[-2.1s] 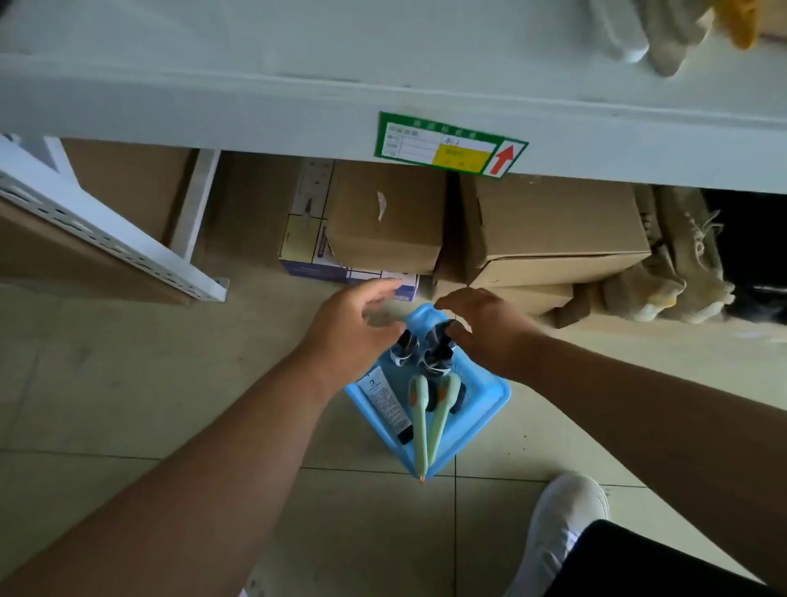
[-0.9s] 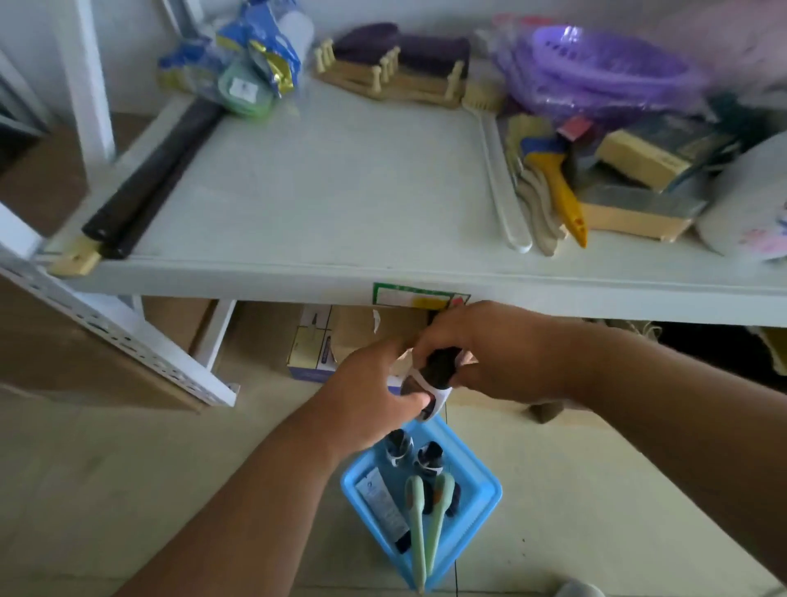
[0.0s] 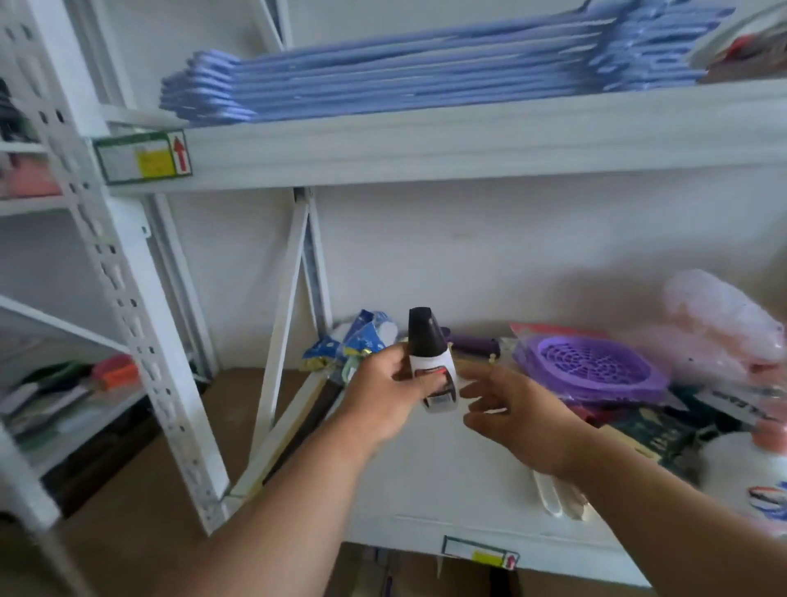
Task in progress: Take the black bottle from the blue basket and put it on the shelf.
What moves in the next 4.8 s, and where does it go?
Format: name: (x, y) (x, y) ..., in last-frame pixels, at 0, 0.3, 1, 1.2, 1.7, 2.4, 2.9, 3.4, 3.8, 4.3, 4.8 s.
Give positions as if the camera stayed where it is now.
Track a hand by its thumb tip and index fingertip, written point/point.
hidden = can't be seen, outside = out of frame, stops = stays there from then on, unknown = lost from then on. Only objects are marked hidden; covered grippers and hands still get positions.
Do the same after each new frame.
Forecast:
white bottle with black cap: (432, 361) (426, 375) (415, 388) (416, 385) (409, 385) stops
white bottle with black cap: outside outside outside outside outside outside outside outside outside (457, 448) (455, 405)
left hand: (437, 383)/(437, 358) (416, 384)/(433, 369) (409, 401)/(415, 384) (406, 401)/(415, 382) (391, 427)/(387, 387) outside outside outside outside/(478, 594) (436, 466)/(445, 434) (427, 436)/(429, 410)
right hand: (463, 418)/(453, 373) (436, 407)/(433, 391) (425, 418)/(428, 390) (418, 416)/(420, 402) (432, 438)/(434, 396) outside outside outside outside (451, 469)/(450, 436) (467, 419)/(459, 401)

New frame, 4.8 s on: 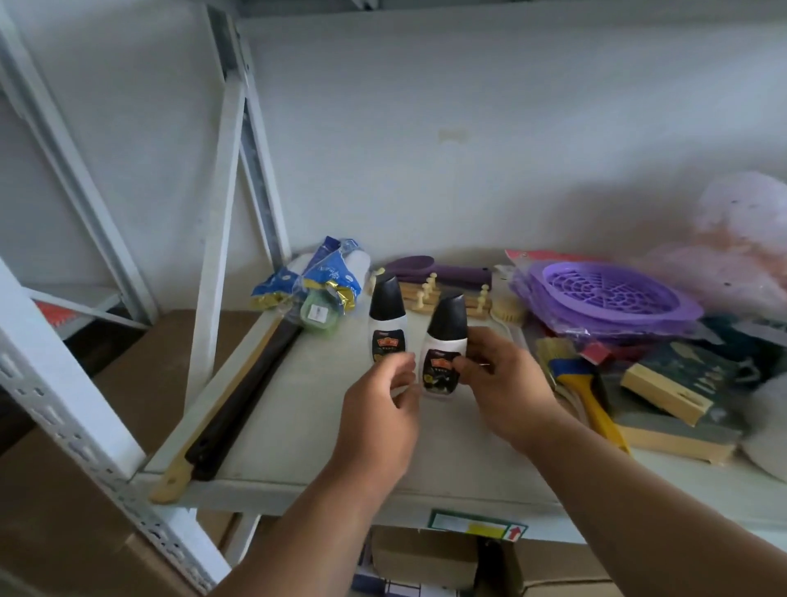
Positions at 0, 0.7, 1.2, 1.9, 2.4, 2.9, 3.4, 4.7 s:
white bottle with black cap: (444, 345) (437, 325) stops
white bottle with black cap: outside outside outside outside outside outside outside (504, 309)
left hand: (409, 384)/(412, 353) (416, 386)/(432, 368) (445, 471)/(451, 448) outside outside outside outside/(469, 558) (410, 461)/(423, 424)
right hand: (460, 362)/(450, 340) (450, 339)/(441, 318) (472, 454)/(457, 406) outside outside outside outside/(452, 564) (492, 310)/(497, 281)

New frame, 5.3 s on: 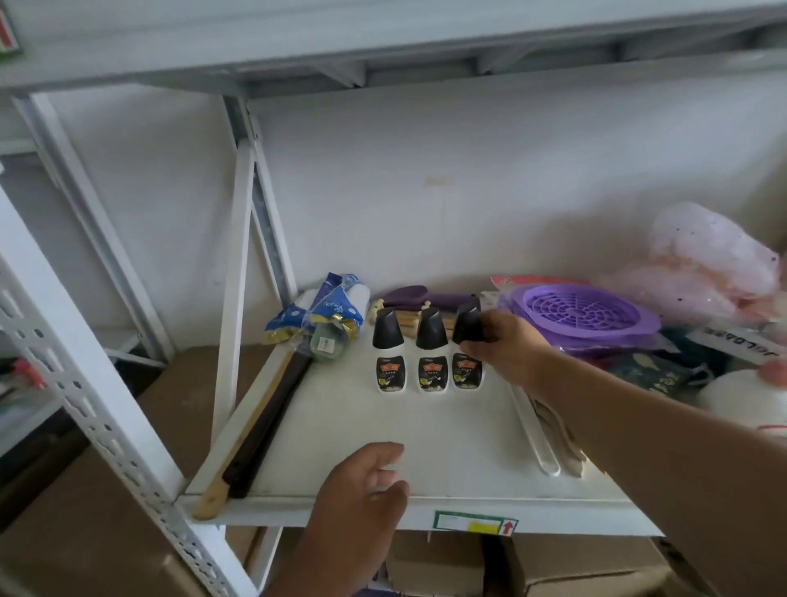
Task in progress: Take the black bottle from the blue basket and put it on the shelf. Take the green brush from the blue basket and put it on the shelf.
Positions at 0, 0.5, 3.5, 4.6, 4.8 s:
right hand: (462, 351)/(461, 329) (479, 352)/(475, 328) unknown

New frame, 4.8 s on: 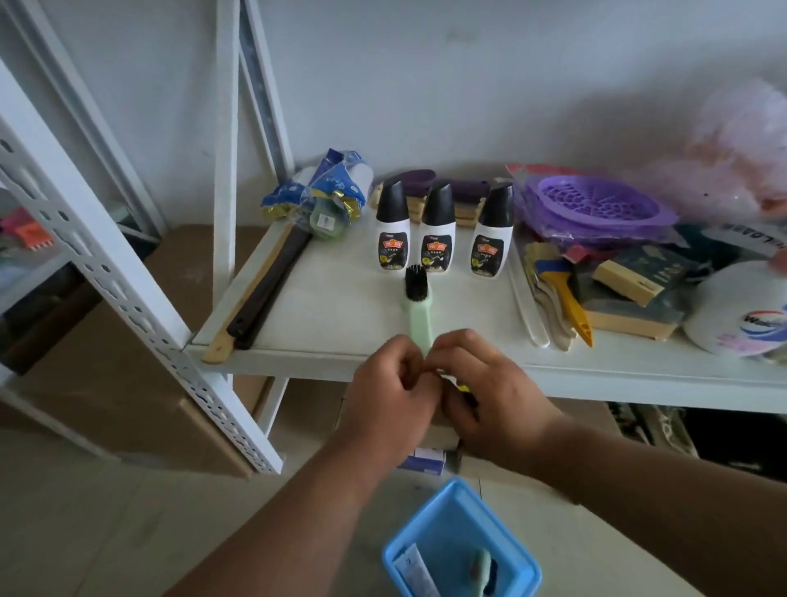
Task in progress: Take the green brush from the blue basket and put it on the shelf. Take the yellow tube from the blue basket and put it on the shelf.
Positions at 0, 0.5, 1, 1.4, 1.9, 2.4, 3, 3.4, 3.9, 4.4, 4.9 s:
green brush with orange loop: (482, 574) (482, 574) (485, 550) (484, 505) (474, 476) (504, 340) (476, 313) stops
yellow and white tube with black cap: (416, 572) (416, 572) (416, 572) (416, 572) (416, 572) (416, 572) (416, 572) (416, 572) (416, 572) (416, 572) (432, 528)
left hand: (431, 375)/(421, 380) (474, 577)/(470, 559) outside/(474, 591) (463, 537)/(481, 521) (458, 513)/(470, 492) (514, 401)/(505, 367) (471, 334)/(477, 314) (449, 341)/(461, 341) (433, 481)/(447, 486) (432, 556)/(430, 535) outside/(435, 575)
right hand: (446, 383)/(423, 365) (486, 519)/(468, 488) (511, 507)/(498, 478) (488, 493)/(480, 467) (458, 469)/(456, 439) (490, 325)/(491, 288) (473, 287)/(465, 281) (467, 290)/(463, 277) (452, 425)/(434, 404) (490, 456)/(472, 442) (489, 490)/(471, 462)

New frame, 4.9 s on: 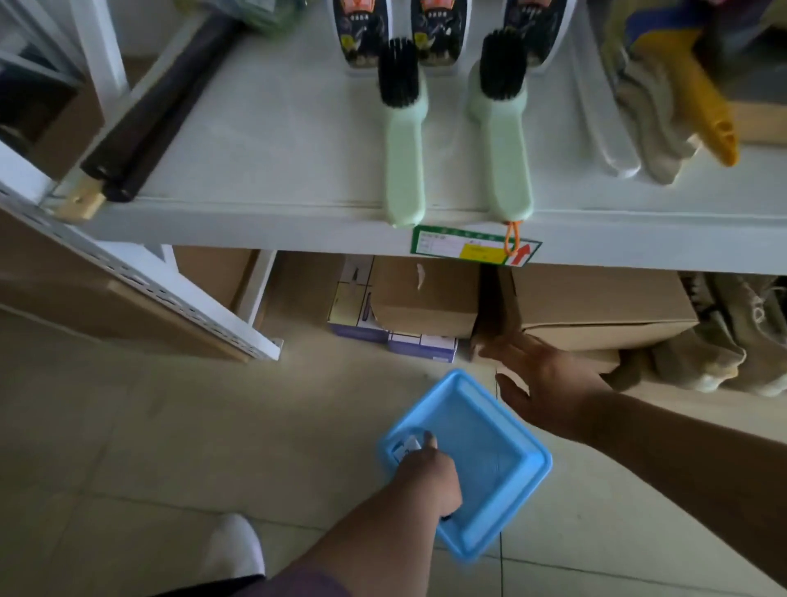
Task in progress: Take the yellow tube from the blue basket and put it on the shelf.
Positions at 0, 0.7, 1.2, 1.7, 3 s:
yellow and white tube with black cap: (414, 450) (462, 437) (406, 373) (157, 203) outside
left hand: (442, 486)/(440, 459) (435, 431)/(446, 422) (413, 363)/(392, 352) (237, 103)/(243, 182) (293, 58)/outside
right hand: (505, 387)/(484, 355) (466, 453)/(459, 433) (417, 394)/(418, 394) (201, 324)/(248, 185) (295, 50)/outside

